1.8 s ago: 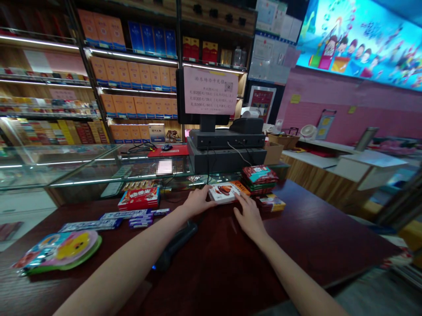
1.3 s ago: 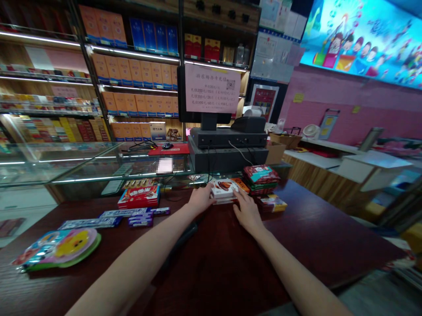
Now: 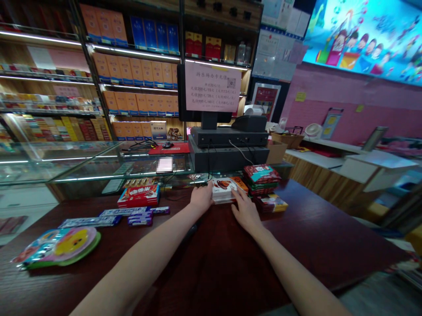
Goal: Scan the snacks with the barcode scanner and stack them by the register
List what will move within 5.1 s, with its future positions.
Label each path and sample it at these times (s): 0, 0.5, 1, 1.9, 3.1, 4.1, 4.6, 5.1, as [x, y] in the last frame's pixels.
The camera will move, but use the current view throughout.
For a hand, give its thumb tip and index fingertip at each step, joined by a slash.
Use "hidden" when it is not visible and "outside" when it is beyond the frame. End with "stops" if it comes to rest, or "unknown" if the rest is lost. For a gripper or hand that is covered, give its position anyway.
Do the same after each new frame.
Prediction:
left hand: [213, 201]/[212, 186] [212, 200]/[212, 185] [212, 199]/[212, 185] [215, 195]/[209, 182] [210, 194]/[205, 178] [176, 199]/[178, 194] [155, 196]/[159, 192] [154, 195]/[158, 192]
right hand: [235, 205]/[232, 189] [235, 205]/[232, 189] [233, 205]/[231, 188] [230, 203]/[229, 186] [232, 203]/[230, 186] [209, 205]/[205, 188] [198, 205]/[194, 190] [191, 204]/[186, 193]

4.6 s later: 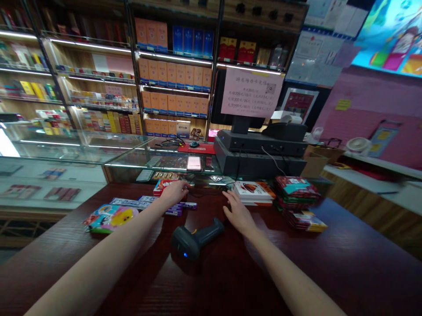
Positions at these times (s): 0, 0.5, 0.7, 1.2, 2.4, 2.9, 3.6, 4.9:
left hand: [186, 190]/[189, 187] [185, 189]/[188, 187] [186, 188]/[188, 187] [179, 185]/[181, 182] [198, 197]/[200, 197] [204, 195]/[202, 189] [203, 197]/[203, 194] [181, 187]/[176, 181]
right hand: [226, 206]/[223, 192] [219, 204]/[214, 193] [217, 204]/[213, 192] [212, 204]/[208, 193] [210, 200]/[208, 188] [211, 195]/[209, 185] [217, 194]/[215, 189] [203, 199]/[200, 190]

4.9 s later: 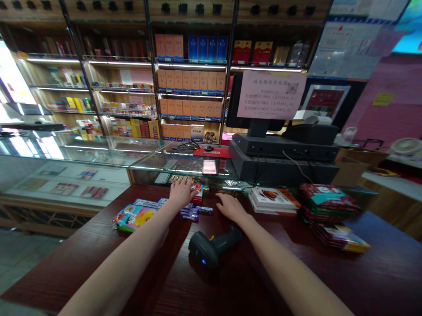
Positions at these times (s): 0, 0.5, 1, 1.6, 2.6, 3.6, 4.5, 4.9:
red snack packet with blue edges: [191, 188] [188, 189] [189, 190] [197, 191] [220, 192] [222, 193] [220, 201] [221, 202]
left hand: [197, 191]/[193, 185] [182, 185]/[171, 182] [179, 186]/[178, 180] [182, 189]/[186, 182] [198, 203]/[202, 190] [201, 204]/[204, 199] [201, 200]/[201, 187] [206, 211]/[205, 186]
right hand: [219, 204]/[216, 195] [204, 202]/[201, 191] [199, 204]/[198, 187] [209, 205]/[207, 191] [238, 207]/[235, 198] [241, 207]/[237, 199] [239, 204]/[235, 200] [241, 200]/[238, 198]

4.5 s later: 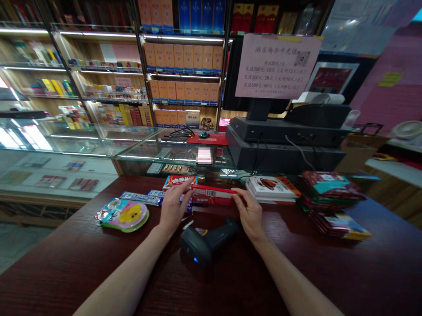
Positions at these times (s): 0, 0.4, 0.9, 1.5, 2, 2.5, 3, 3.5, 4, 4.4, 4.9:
red snack packet with blue edges: [214, 194] [215, 195] [214, 196] [203, 187] [193, 181] [188, 179] [187, 180] [187, 181] [187, 181] [187, 180] [193, 181]
black handheld barcode scanner: [208, 241] [208, 241] [208, 241] [208, 241] [208, 241] [205, 243] [215, 207] [217, 207] [216, 208] [212, 219] [206, 228]
left hand: [193, 192]/[193, 178] [199, 203]/[197, 177] [199, 204]/[200, 180] [191, 197]/[189, 176] [182, 191]/[178, 172] [176, 190]/[172, 171] [175, 190]/[173, 170] [174, 191]/[173, 171] [174, 190]/[172, 171] [175, 190]/[172, 171] [179, 191]/[177, 172]
right hand: [235, 195]/[231, 191] [237, 192]/[234, 189] [237, 192]/[233, 188] [232, 201]/[228, 190] [221, 252]/[209, 219] [216, 252]/[200, 231] [220, 220]/[216, 202] [222, 220]/[217, 204] [221, 222]/[217, 205] [218, 233]/[211, 213] [213, 239]/[207, 220]

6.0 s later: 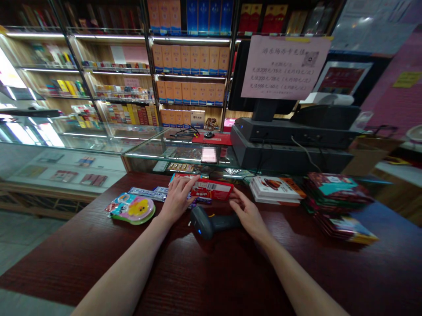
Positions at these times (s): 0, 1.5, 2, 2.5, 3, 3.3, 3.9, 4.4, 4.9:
red snack packet with blue edges: [212, 190] [222, 183] [222, 183] [221, 185] [223, 189] [222, 190] [226, 189] [226, 190] [243, 192]
left hand: [195, 195]/[199, 175] [201, 190]/[199, 182] [201, 193]/[195, 177] [199, 195]/[195, 176] [198, 196]/[199, 177] [197, 195]/[200, 177] [199, 193]/[202, 177] [199, 192]/[202, 179] [208, 191]/[212, 180]
right hand: [231, 201]/[231, 186] [237, 187]/[236, 183] [234, 192]/[236, 180] [233, 197]/[236, 179] [235, 202]/[238, 178] [235, 203]/[237, 178] [238, 201]/[240, 176] [239, 202]/[242, 178] [249, 203]/[252, 181]

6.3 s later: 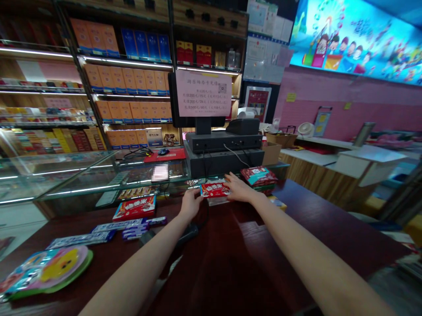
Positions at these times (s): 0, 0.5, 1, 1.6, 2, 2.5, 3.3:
left hand: [202, 197]/[204, 191] [209, 195]/[208, 191] [211, 193]/[209, 191] [209, 193]/[209, 191] [197, 193]/[199, 191] [175, 195]/[178, 196] [143, 206]/[139, 202]
right hand: [229, 198]/[223, 187] [227, 193]/[225, 187] [228, 191]/[225, 186] [228, 191]/[224, 185] [220, 192]/[215, 189] [202, 199]/[196, 195] [169, 211]/[164, 205]

